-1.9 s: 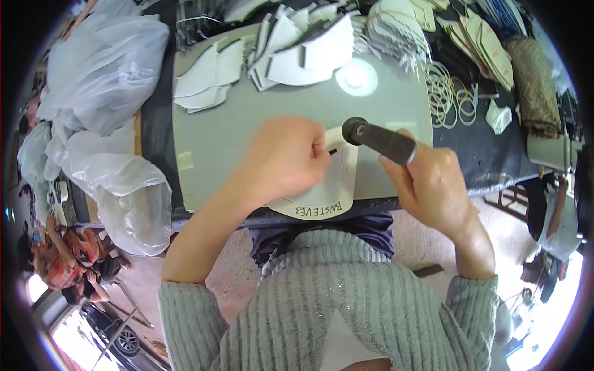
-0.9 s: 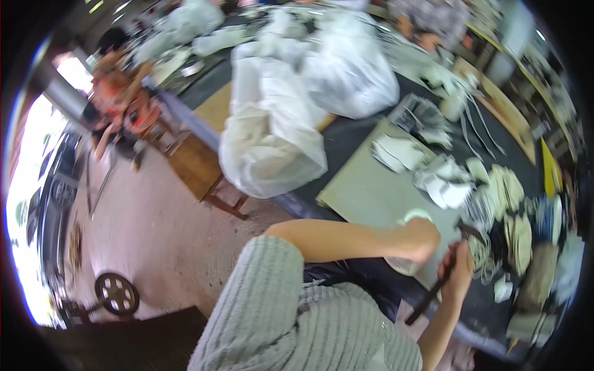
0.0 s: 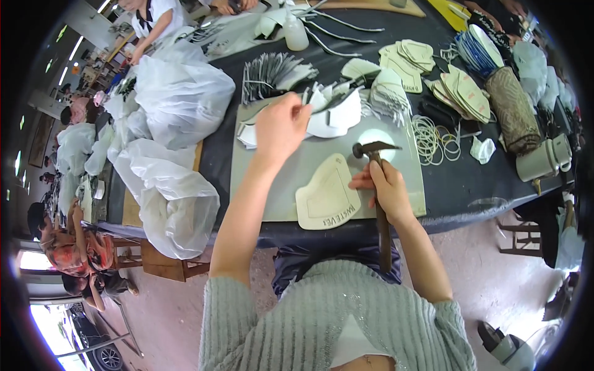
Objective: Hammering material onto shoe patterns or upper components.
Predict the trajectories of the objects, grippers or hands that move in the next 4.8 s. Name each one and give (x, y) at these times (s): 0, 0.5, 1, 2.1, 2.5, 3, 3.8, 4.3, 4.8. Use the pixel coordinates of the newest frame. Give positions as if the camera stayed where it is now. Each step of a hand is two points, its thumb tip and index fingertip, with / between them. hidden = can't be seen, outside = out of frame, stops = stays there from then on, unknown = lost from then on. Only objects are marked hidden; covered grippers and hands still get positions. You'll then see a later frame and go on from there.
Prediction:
hammer with wooden handle: (380, 190) (381, 191) (382, 192) (376, 191) (374, 190) (364, 186) (362, 180) (382, 175) (377, 168)
white shoe upper piece with black edge: (343, 112) (352, 109) (323, 178) (322, 183) (325, 181) (323, 184) (324, 186) (329, 193) (328, 190)
left hand: (314, 113)/(301, 113) (344, 121)/(340, 110) (315, 178)/(310, 172) (321, 188)/(315, 165) (320, 188)/(314, 165) (312, 185)/(304, 167) (309, 187)/(304, 172) (326, 237)/(327, 190) (334, 221)/(337, 187)

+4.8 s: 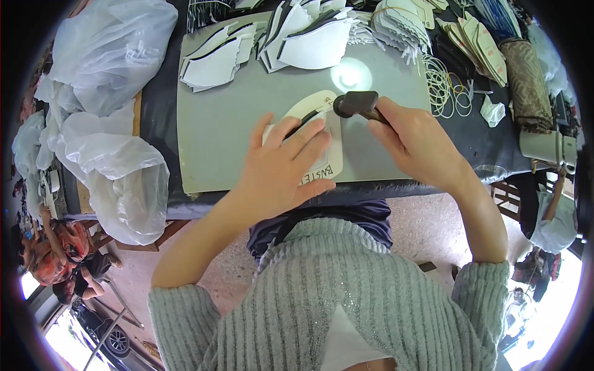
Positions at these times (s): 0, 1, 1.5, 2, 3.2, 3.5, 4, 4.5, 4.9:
hammer with wooden handle: (382, 117) (363, 133) (379, 106) (327, 107) (349, 109) (347, 108) (348, 108) (394, 122) (376, 130)
white shoe upper piece with black edge: (311, 139) (323, 154) (317, 153) (312, 155) (320, 154) (324, 155) (324, 155) (311, 159) (321, 159)
left hand: (320, 180)/(325, 138) (313, 169)/(317, 141) (311, 185)/(319, 169) (319, 186)/(323, 164) (306, 177)/(313, 145) (313, 174)/(320, 140) (321, 169)/(329, 133) (291, 149)/(284, 129) (314, 149)/(317, 131)
right hand: (371, 126)/(387, 123) (363, 138)/(378, 130) (352, 125)/(366, 117) (318, 126)/(331, 121) (339, 119)/(350, 117) (337, 118)/(350, 115) (344, 120)/(354, 120) (380, 123)/(394, 128) (364, 140)/(387, 141)

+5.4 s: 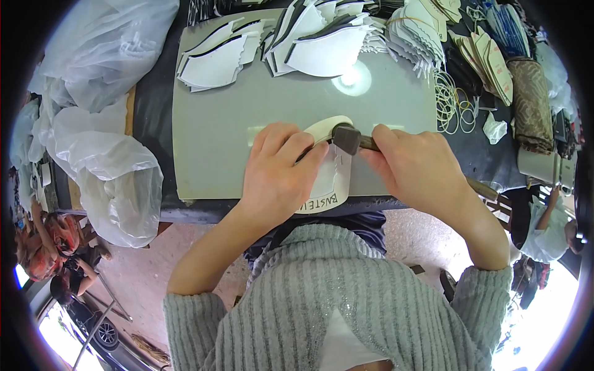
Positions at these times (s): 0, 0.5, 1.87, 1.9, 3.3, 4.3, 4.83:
hammer with wooden handle: (371, 144) (377, 140) (374, 148) (375, 148) (373, 156) (379, 156) (380, 151)
left hand: (315, 162)/(322, 146) (314, 168)/(321, 151) (311, 174)/(315, 153) (310, 175)/(315, 153) (312, 174)/(316, 158) (310, 180)/(313, 165) (304, 180)/(311, 162)
right hand: (365, 154)/(388, 150) (367, 152)/(389, 149) (366, 159)/(389, 155) (366, 159)/(389, 154) (363, 165)/(389, 163) (359, 168)/(385, 166) (366, 161)/(387, 159)

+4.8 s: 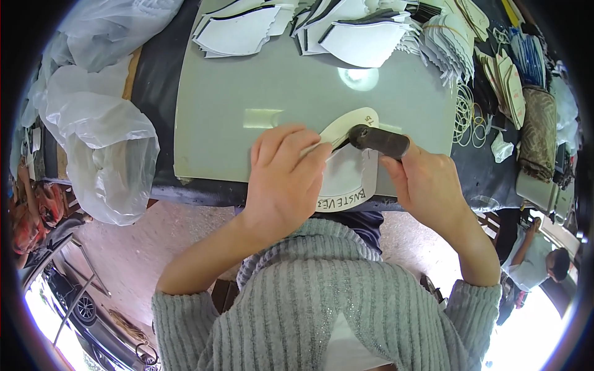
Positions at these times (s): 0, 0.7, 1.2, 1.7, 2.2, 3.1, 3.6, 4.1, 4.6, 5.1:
hammer with wooden handle: (397, 151) (391, 167) (385, 161) (374, 170) (379, 165) (377, 170) (371, 174) (356, 180) (365, 169) (439, 152)
white shoe upper piece with black edge: (342, 169) (344, 170) (340, 172) (342, 174) (341, 176) (340, 181) (335, 182) (335, 181) (333, 180) (334, 172)
left hand: (314, 170)/(326, 152) (321, 181)/(327, 160) (315, 172)/(327, 162) (316, 180)/(323, 164) (312, 177)/(317, 166) (307, 187)/(307, 176) (309, 185)/(309, 175) (311, 185)/(303, 177) (310, 180)/(293, 176) (303, 186)/(309, 167)
right hand: (382, 159)/(403, 161) (375, 177)/(399, 172) (376, 169)/(390, 161) (373, 174)/(393, 172) (370, 174)/(393, 168) (365, 177)/(389, 167) (362, 185)/(385, 170) (345, 188)/(371, 178) (343, 182)/(367, 173) (420, 148)/(427, 154)

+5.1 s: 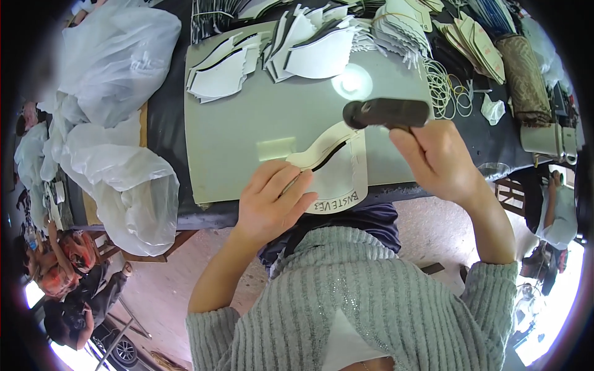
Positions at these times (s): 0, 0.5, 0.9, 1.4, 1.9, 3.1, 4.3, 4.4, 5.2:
hammer with wooden handle: (413, 128) (383, 154) (415, 92) (423, 97) (391, 84) (440, 117) (396, 129) (407, 131) (402, 123)
cream shoe pattern template marked BNSTEVE3: (329, 173) (327, 176) (334, 168) (340, 135) (301, 73) (390, 70) (343, 97) (360, 93) (357, 103)
white shoe upper piece with black edge: (330, 174) (325, 179) (335, 170) (334, 154) (294, 98) (366, 116) (165, 151) (162, 152) (164, 100)
left hand: (307, 193)/(306, 175) (294, 188)/(301, 174) (338, 204)/(334, 171) (359, 172)/(362, 146) (362, 133)/(307, 81) (326, 95)/(311, 79) (129, 176)/(127, 177) (180, 151)/(171, 148) (183, 84)/(176, 91)
right hand: (392, 130)/(404, 134) (376, 163)/(391, 156) (402, 94)/(409, 100) (408, 98)/(409, 104) (351, 55)/(347, 73) (431, 70)/(421, 88) (380, 77)/(372, 81) (385, 77)/(373, 80) (385, 82)/(383, 90)

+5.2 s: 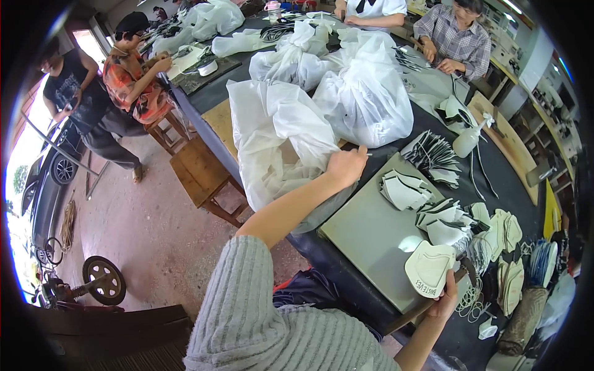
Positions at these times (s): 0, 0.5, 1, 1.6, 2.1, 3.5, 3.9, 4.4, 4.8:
hammer with wooden handle: (438, 297) (442, 294) (446, 295) (453, 299) (438, 298) (434, 301) stops
cream shoe pattern template marked BNSTEVE3: (430, 269) (415, 277) (420, 277) (416, 273) stops
white shoe upper piece with black edge: (401, 192) (403, 191) (405, 189) (437, 262) (419, 263) (415, 269) (415, 268) (417, 222) (350, 163)
white shoe upper piece with black edge: (357, 158) (350, 169) stops
left hand: (365, 160)/(356, 157) (422, 210)/(422, 197) (408, 204)/(413, 192) (455, 265)/(456, 255) (413, 259)/(410, 254) (398, 273)/(408, 252) (399, 273)/(409, 251) (404, 225)/(399, 217) (362, 160)/(360, 141)
right hand: (450, 270)/(445, 273) (441, 273)/(440, 279) (443, 277)/(439, 283) (454, 275)/(456, 277) (439, 278)/(434, 282) stops

